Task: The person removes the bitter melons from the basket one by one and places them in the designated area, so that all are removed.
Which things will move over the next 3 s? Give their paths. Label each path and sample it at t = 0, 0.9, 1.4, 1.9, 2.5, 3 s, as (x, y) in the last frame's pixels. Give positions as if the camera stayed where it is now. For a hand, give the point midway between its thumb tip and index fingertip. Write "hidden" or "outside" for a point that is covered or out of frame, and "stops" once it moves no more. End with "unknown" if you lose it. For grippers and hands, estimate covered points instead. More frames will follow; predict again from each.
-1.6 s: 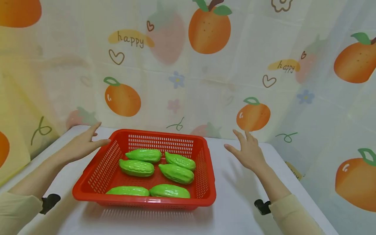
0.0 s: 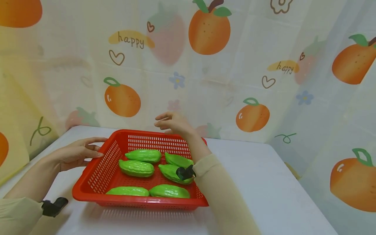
right hand: (152, 122) (143, 140) (144, 146) (145, 152) stops

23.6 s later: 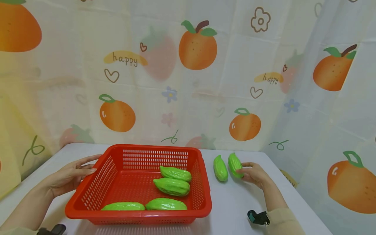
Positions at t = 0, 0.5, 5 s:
right hand: (235, 168) (234, 170) (182, 127)

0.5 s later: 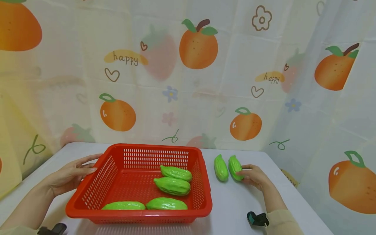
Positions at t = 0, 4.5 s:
right hand: (235, 170) (183, 126)

